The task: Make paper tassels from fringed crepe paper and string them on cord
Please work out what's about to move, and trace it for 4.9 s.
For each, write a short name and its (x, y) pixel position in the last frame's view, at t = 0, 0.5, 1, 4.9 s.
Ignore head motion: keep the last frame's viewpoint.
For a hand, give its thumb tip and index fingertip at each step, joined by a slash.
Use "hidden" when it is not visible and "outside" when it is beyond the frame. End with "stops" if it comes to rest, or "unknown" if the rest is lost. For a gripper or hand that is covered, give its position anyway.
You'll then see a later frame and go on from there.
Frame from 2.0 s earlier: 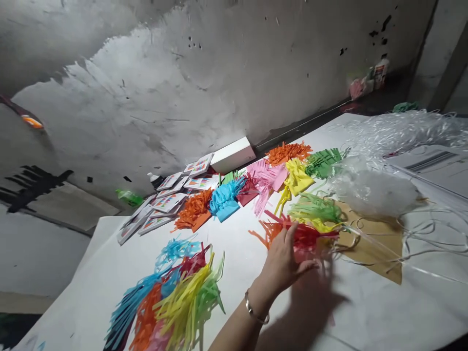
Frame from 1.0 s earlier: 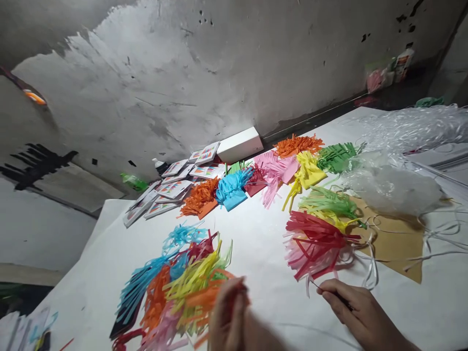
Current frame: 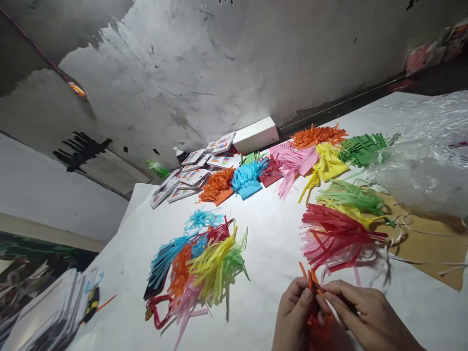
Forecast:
long blue paper tassel: (165, 258) (165, 258) (165, 258) (331, 338)
left hand: (309, 287)/(316, 293) (312, 291)/(318, 295) (317, 291)/(323, 295) (313, 312)/(312, 306)

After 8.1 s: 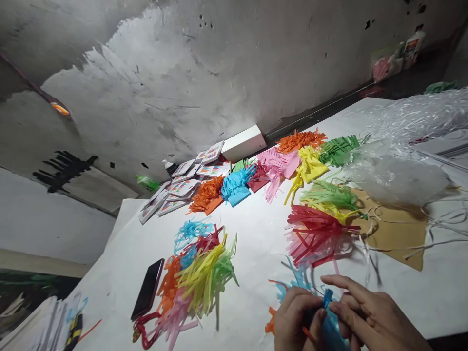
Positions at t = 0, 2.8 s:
long blue paper tassel: (318, 304) (273, 277)
white cord: (368, 253) (363, 229)
left hand: (322, 310)/(323, 306) (289, 309)/(291, 305)
right hand: (328, 300)/(316, 293) (291, 299)/(286, 287)

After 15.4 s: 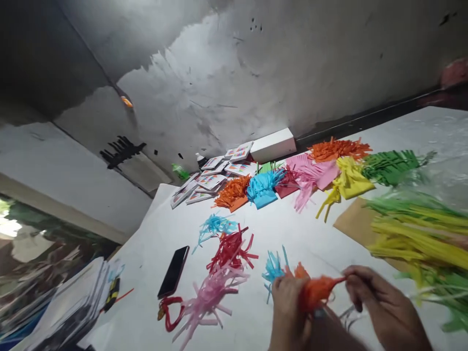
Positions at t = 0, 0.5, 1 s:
white cord: (351, 312) (384, 307) (421, 302)
orange paper tassel: (314, 291) (329, 318) outside
small blue paper tassel: (275, 270) (269, 267) (233, 267)
left hand: (308, 311)/(310, 284) (267, 278)/(277, 272) (341, 329)/(345, 323)

